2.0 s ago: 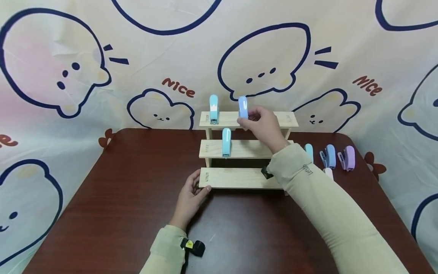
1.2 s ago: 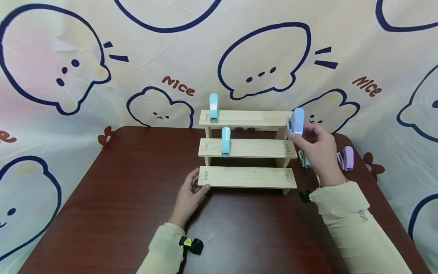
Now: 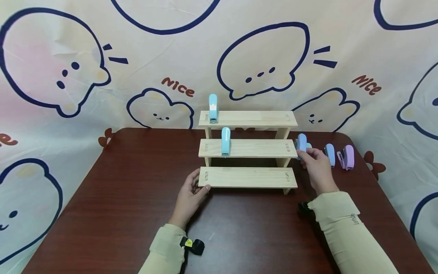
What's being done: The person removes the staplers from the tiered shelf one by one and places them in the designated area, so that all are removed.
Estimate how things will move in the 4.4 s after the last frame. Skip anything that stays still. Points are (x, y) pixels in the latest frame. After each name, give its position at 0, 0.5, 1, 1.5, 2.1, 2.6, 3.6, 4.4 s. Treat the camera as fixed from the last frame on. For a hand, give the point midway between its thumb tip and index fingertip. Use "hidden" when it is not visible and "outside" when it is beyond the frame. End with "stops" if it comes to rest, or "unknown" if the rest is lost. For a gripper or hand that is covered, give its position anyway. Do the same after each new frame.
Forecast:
periwinkle blue stapler: (301, 145) (294, 160) stops
right hand: (295, 150) (288, 160) (288, 159) (291, 156) (294, 143) (263, 139) (220, 136) (224, 143)

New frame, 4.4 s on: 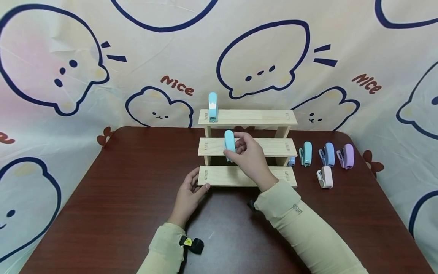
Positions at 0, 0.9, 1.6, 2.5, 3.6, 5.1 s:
mint teal stapler: (230, 144) (259, 155) (286, 164) (309, 165) (302, 171) (304, 171)
right hand: (224, 143) (253, 156) (283, 165) (305, 163) (299, 170) (302, 161)

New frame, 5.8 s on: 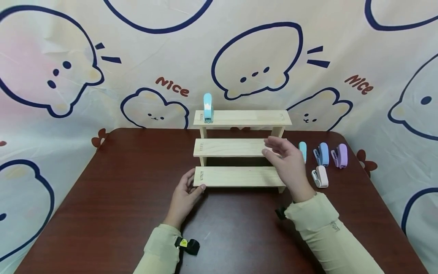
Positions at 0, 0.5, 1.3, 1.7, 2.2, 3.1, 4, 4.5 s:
light aqua stapler: (208, 107) (208, 107) (208, 106) (211, 109) (222, 113) (285, 132) (343, 160) (340, 173)
right hand: (260, 143) (222, 129) (203, 108) (205, 111) (217, 117) (284, 135) (341, 162) (335, 174)

